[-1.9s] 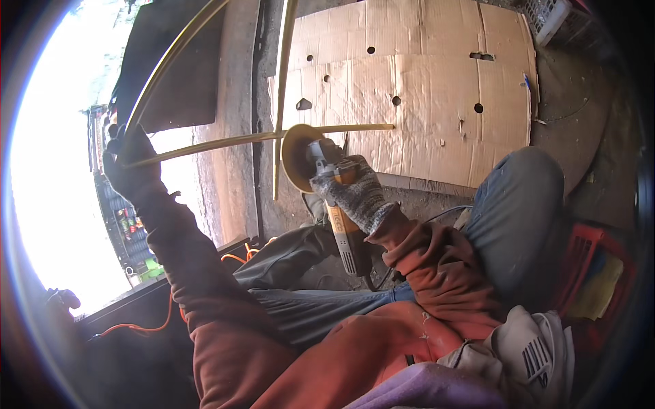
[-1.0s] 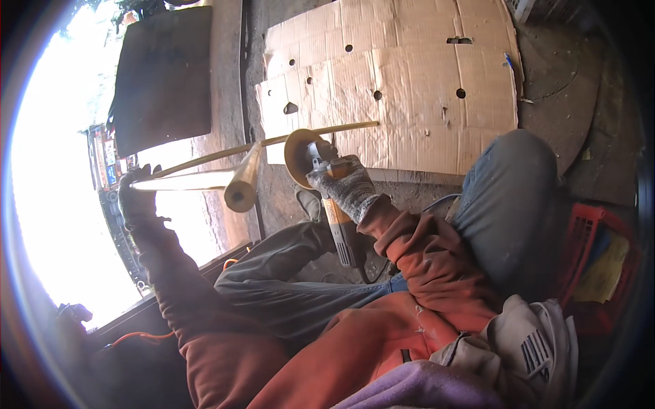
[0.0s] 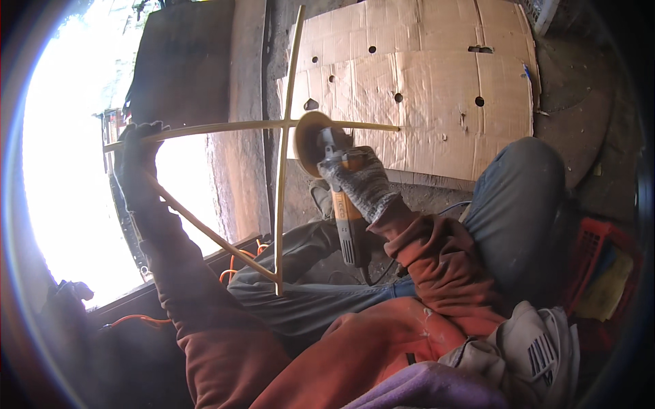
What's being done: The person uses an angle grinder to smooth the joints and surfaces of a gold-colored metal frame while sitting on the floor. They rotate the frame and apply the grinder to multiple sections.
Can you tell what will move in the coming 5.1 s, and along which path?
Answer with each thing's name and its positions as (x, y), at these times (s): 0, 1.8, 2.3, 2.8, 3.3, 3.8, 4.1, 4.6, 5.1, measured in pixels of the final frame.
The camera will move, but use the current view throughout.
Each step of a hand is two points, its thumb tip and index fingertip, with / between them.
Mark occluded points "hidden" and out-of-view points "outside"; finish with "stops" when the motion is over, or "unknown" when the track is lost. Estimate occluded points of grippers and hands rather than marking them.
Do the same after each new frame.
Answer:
gold metal tube frame: (286, 124) (274, 154) (274, 148) (268, 143) (267, 143) (265, 141) (272, 141) (275, 149) (277, 156)
orange angle grinder: (341, 186) (375, 184) (380, 184) (372, 186) (370, 188) hidden hidden hidden (378, 201)
left hand: (125, 142)/(132, 125) (145, 162)/(132, 151) (119, 157)/(132, 135) (132, 151)/(141, 142) (137, 145)/(144, 143) (143, 145)/(143, 145) (138, 143)/(141, 139) (143, 143)/(146, 131) (139, 149)/(146, 140)
right hand: (326, 163)/(340, 151) (373, 156)/(379, 159) (378, 153)/(389, 155) (372, 156)/(378, 159) (366, 157)/(369, 161) unknown

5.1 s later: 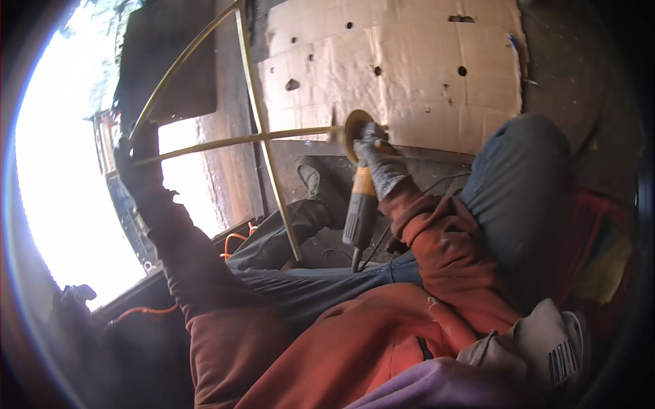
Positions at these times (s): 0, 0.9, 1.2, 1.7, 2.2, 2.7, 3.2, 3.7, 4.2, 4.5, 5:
gold metal tube frame: (262, 136) (266, 107) (263, 110) (258, 111) (260, 100) (273, 96) (277, 97) (274, 104) (269, 109) stops
orange angle grinder: (363, 176) (349, 135) (355, 128) (342, 121) (337, 116) (336, 117) (344, 114) (341, 116) (338, 123) stops
left hand: (127, 143)/(133, 133) (115, 59)/(131, 44) (114, 66)/(130, 56) (114, 78)/(128, 72) (110, 86)/(124, 81) (109, 87)/(122, 81) (109, 93)/(122, 87) (110, 100)/(124, 93) (107, 92)/(121, 85) (107, 94)/(121, 86) (109, 89)/(124, 80)
right hand: (359, 144)/(362, 146) (347, 159)/(355, 113) (361, 142)/(356, 104) (351, 138)/(339, 98) (352, 135)/(340, 96) (351, 132)/(334, 91) (354, 132)/(340, 87) (355, 134)/(342, 87) (350, 128)/(332, 91) (354, 135)/(339, 97) (353, 136)/(337, 96)

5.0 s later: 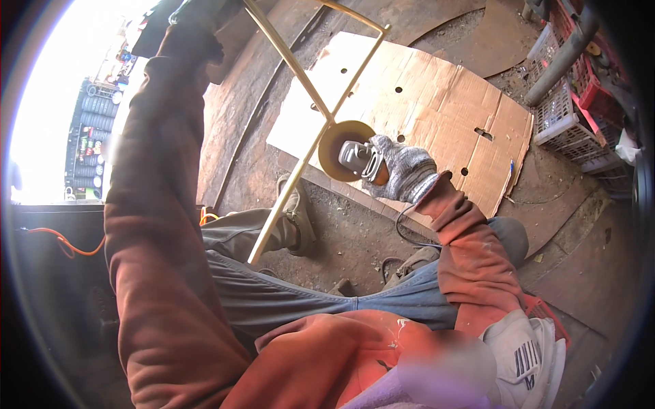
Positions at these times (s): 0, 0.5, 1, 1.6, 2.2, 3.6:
gold metal tube frame: (331, 120) (325, 124) (324, 123) (336, 134) (326, 214) (270, 68)
orange angle grinder: (365, 163) (371, 157) (366, 160) (431, 146) (484, 153) (502, 146)
left hand: outside outside outside outside (107, 39)/outside (198, 3)/(238, 1)
right hand: (370, 180)/(376, 141) (372, 175)/(381, 135) (368, 178)/(377, 137) (410, 169)/(433, 131) (480, 129)/(499, 122) (510, 119)/(523, 122)

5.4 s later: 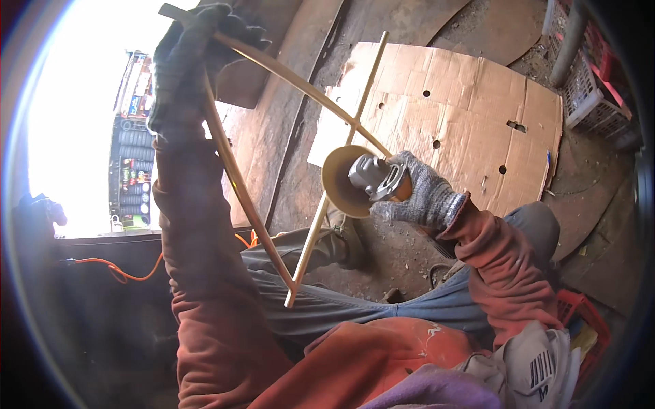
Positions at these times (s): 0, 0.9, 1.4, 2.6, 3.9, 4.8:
gold metal tube frame: (355, 124) (370, 127) (359, 128) (345, 122) (340, 132) (346, 138)
orange angle grinder: (387, 184) (401, 170) (390, 181) (409, 175) (385, 172) (372, 186)
left hand: (216, 8)/(229, 6) outside (213, 20)/(225, 13) (219, 31)/(220, 25) (209, 34)/(217, 21) (213, 26)/(225, 14)
right hand: (378, 213)/(385, 169) (389, 193)/(400, 158) (379, 200)/(386, 168) (409, 195)/(418, 160) (388, 189)/(393, 152) (365, 211)/(383, 164)

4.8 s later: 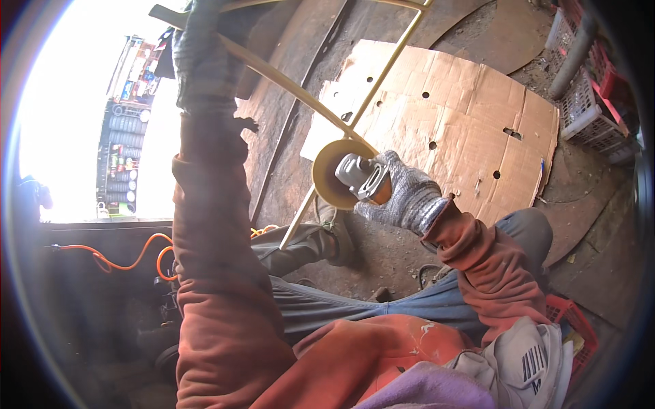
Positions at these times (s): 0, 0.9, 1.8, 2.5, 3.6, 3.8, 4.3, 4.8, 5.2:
gold metal tube frame: (349, 131) (342, 127) (275, 172) (249, 138) (273, 126) (261, 184) (237, 186) (271, 181) (252, 186)
orange angle grinder: (368, 182) (383, 176) (419, 167) (406, 161) (399, 168) (412, 180) (415, 173) (468, 162) (518, 167)
left hand: (223, 5)/outside (182, 25)/(202, 16) (173, 2)/outside (131, 97)/(190, 88) (152, 66)/(228, 52) (132, 88)/(188, 48) (154, 87)/(205, 51) (236, 90)/(238, 59) (190, 111)/(259, 64)
right hand: (361, 208)/(381, 161) (367, 184)/(374, 158) (424, 203)/(426, 122) (395, 202)/(419, 136) (384, 207)/(401, 157) (396, 217)/(426, 150) (404, 210)/(419, 144) (442, 200)/(481, 144) (489, 197)/(529, 152)

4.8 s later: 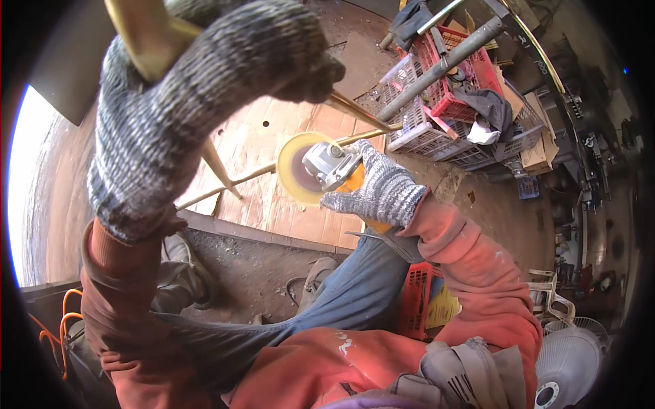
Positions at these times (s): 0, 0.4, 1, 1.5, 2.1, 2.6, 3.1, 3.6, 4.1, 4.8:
gold metal tube frame: (229, 185) (271, 175) (253, 175) (185, 185) (180, 178) (182, 179) (180, 175) (214, 150) (225, 145) (141, 184)
orange angle grinder: (342, 172) (377, 172) (385, 171) (340, 217) (278, 237) (279, 207) (307, 215) (296, 214) (244, 212) (217, 234)
left hand: (229, 65)/(227, 34) (262, 53)/(291, 53) (235, 63)/(264, 28) outside outside outside outside outside (124, 27)/outside (33, 148)/(37, 134)
right hand: (328, 204)/(347, 158) (362, 195)/(381, 161) (375, 191)/(385, 160) (328, 249)/(337, 199) (280, 272)/(284, 215) (276, 250)/(277, 187) (310, 252)/(301, 218) (288, 255)/(286, 203) (223, 241)/(236, 200) (203, 216)/(205, 210)

